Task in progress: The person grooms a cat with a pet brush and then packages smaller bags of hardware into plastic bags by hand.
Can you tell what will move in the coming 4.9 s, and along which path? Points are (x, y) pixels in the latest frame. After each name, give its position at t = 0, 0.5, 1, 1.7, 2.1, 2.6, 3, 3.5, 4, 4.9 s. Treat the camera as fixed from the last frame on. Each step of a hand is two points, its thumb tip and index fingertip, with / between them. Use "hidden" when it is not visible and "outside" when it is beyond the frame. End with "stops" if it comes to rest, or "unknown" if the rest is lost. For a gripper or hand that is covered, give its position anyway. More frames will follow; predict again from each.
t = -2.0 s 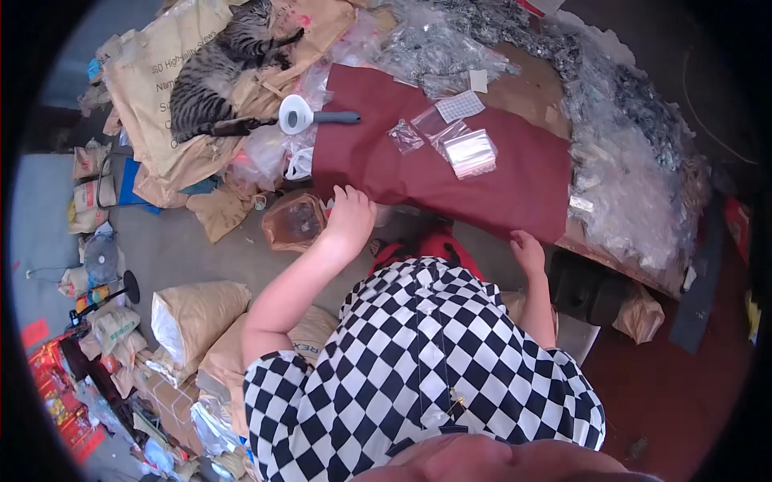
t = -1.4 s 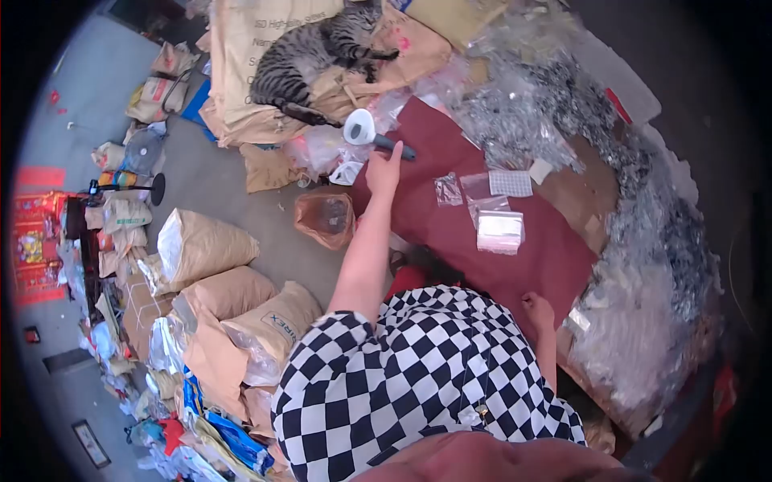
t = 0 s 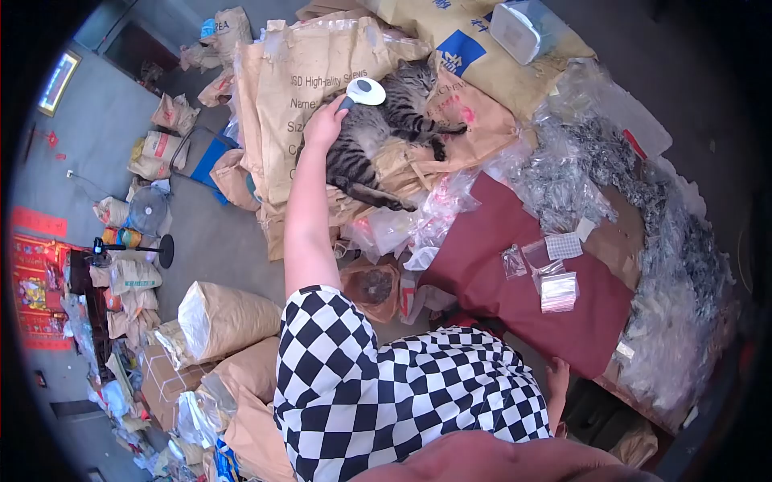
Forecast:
white and grey pet brush: (358, 96) (331, 121) (291, 149) (361, 79) (312, 102) (281, 145) (300, 77) (372, 68) (355, 75) (348, 122)
left hand: (345, 110)/(343, 95) (318, 135)/(318, 119) (274, 162)/(275, 149) (347, 85)/(347, 81) (296, 106)/(298, 111) (266, 153)/(269, 156) (297, 92)/(288, 88) (360, 76)/(357, 72) (338, 78)/(345, 76) (344, 148)/(339, 121)
right hand: (548, 369)/(555, 358) (549, 359)/(556, 349) (549, 359)/(556, 350) (530, 392)/(539, 384) (537, 376)/(545, 368) (542, 360)/(545, 354) (540, 366)/(545, 357) (520, 397)/(527, 390) (525, 390)/(531, 383) (526, 383)/(530, 378)

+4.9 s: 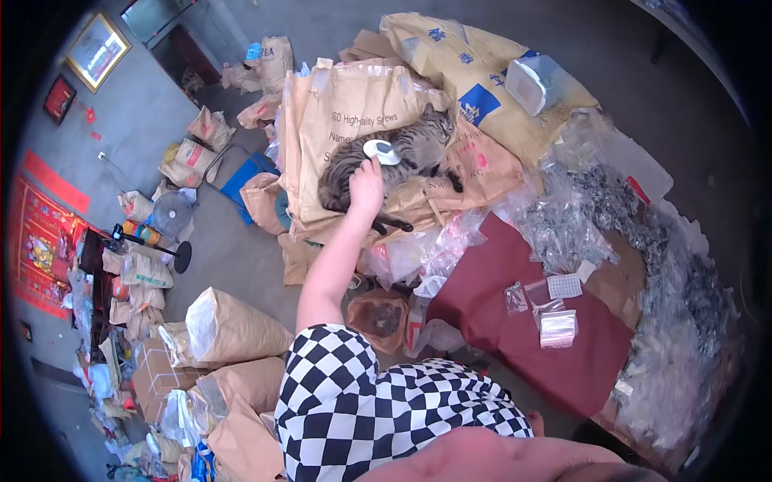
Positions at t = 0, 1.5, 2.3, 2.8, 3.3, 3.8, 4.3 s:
white and grey pet brush: (379, 155) (462, 248) (493, 243) (486, 245) (418, 104) (454, 150) (458, 224)
left hand: (372, 179)/(371, 155) (445, 267)/(453, 262) (476, 265)/(482, 245) (469, 265)/(472, 238) (393, 117)/(400, 98) (419, 163)/(433, 145) (435, 248)/(441, 225)
right hand: (522, 419)/(526, 415) (515, 424)/(517, 420) (510, 431)/(516, 424) (512, 430)/(517, 423) (509, 423)/(512, 420) (503, 427)/(505, 422) (519, 415)/(522, 412)

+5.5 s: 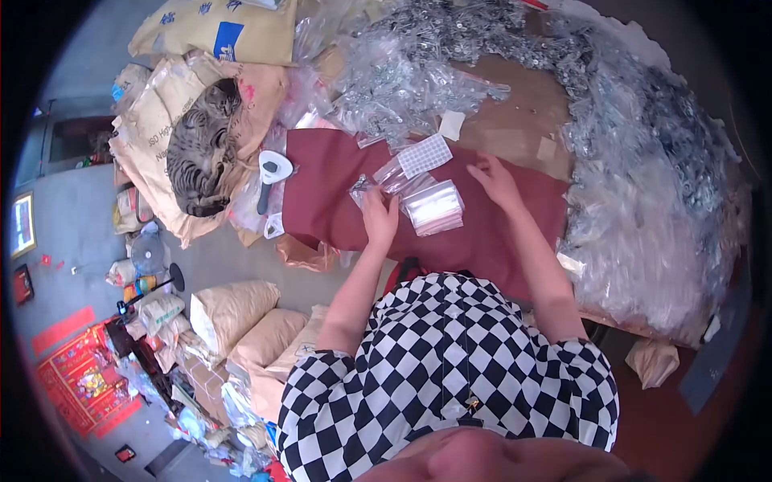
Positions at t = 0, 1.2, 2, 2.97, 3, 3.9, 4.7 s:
single clear zip bag: (413, 189) (420, 193) (408, 166) (424, 176) (423, 176) (414, 180) (390, 172)
small bag with brass plate: hidden hidden hidden hidden hidden outside (491, 137)
left hand: (394, 201)/(381, 185) (414, 194)/(414, 191) (415, 172)/(415, 168) (418, 188)/(425, 179) (419, 186)/(427, 176) (401, 182)/(408, 171) (385, 182)/(393, 170)
right hand: (472, 169)/(479, 155) (488, 101)/(493, 95) (496, 94)/(500, 84) (543, 85)/(542, 69) (543, 78)/(542, 61) outside (500, 144)/(505, 145)

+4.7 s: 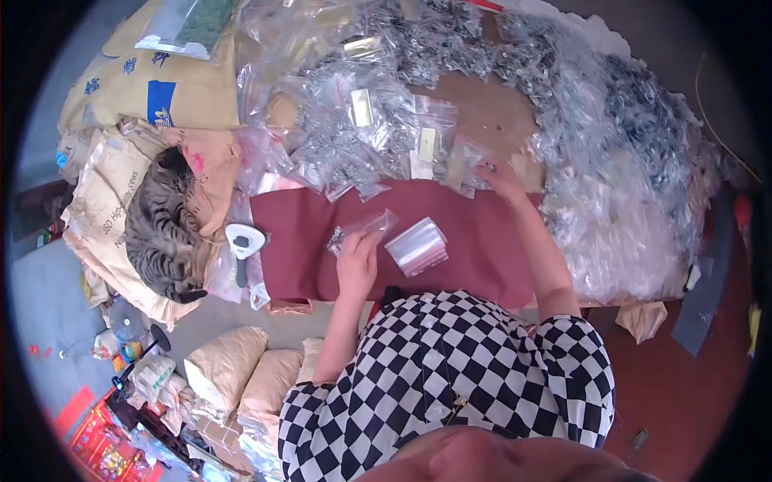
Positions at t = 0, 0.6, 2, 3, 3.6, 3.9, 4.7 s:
single clear zip bag: (372, 229) (414, 244) (463, 313) hidden hidden hidden hidden
small bag with brass plate: (463, 165) (439, 273) (460, 317) hidden hidden hidden hidden
bunch of small clear bags of screws: hidden hidden (569, 130) (569, 130) (551, 133) (541, 128) (492, 128)
left hand: (372, 245)/(378, 233) (420, 282)/(432, 275) (458, 336)/(468, 336) (404, 269)/(412, 260) (413, 270)/(414, 258) (418, 263)/(414, 250) (414, 263)/(413, 251)
right hand: (474, 173)/(477, 171) (453, 269)/(439, 260) (478, 327)/(468, 320) (562, 212)/(566, 196) (545, 139)/(563, 122) (548, 124)/(567, 117) (582, 210)/(588, 208)

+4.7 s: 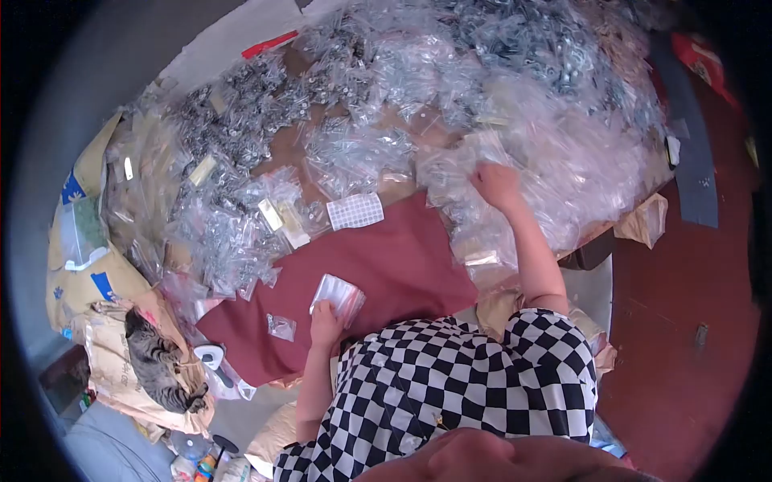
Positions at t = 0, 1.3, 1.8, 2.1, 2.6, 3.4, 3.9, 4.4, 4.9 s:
bunch of small clear bags of screws: (359, 154) (359, 154) (351, 138) (355, 133) (355, 133) (360, 122) stops
right hand: (472, 179)/(480, 172) (441, 58)/(462, 57) (365, 98)/(386, 87) (448, 114)/(459, 102) (374, 113)/(367, 101) (372, 57)/(383, 42) (393, 27)/(403, 13) (422, 13)/(441, 9) (413, 28)/(416, 20)

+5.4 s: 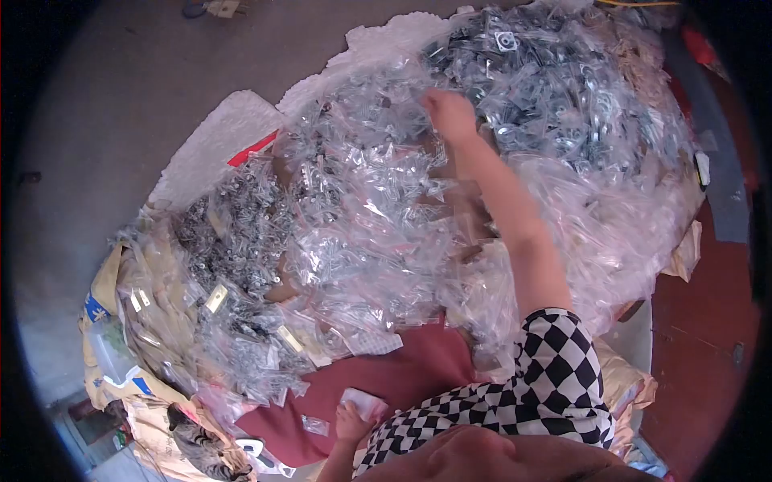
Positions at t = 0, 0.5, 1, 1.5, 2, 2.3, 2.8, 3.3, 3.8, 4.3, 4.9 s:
bunch of small clear bags of screws: (365, 229) (365, 229) (355, 214) (357, 212) (357, 223) stops
right hand: (428, 110)/(425, 102) (425, 89)/(436, 70) (362, 103)/(380, 97) (323, 185)/(330, 165) (412, 85)/(425, 67) (389, 102)/(397, 87) (458, 34)/(460, 32) (434, 75)/(423, 63) (447, 71)/(450, 71) (417, 71)/(412, 52) (458, 115)/(465, 116)

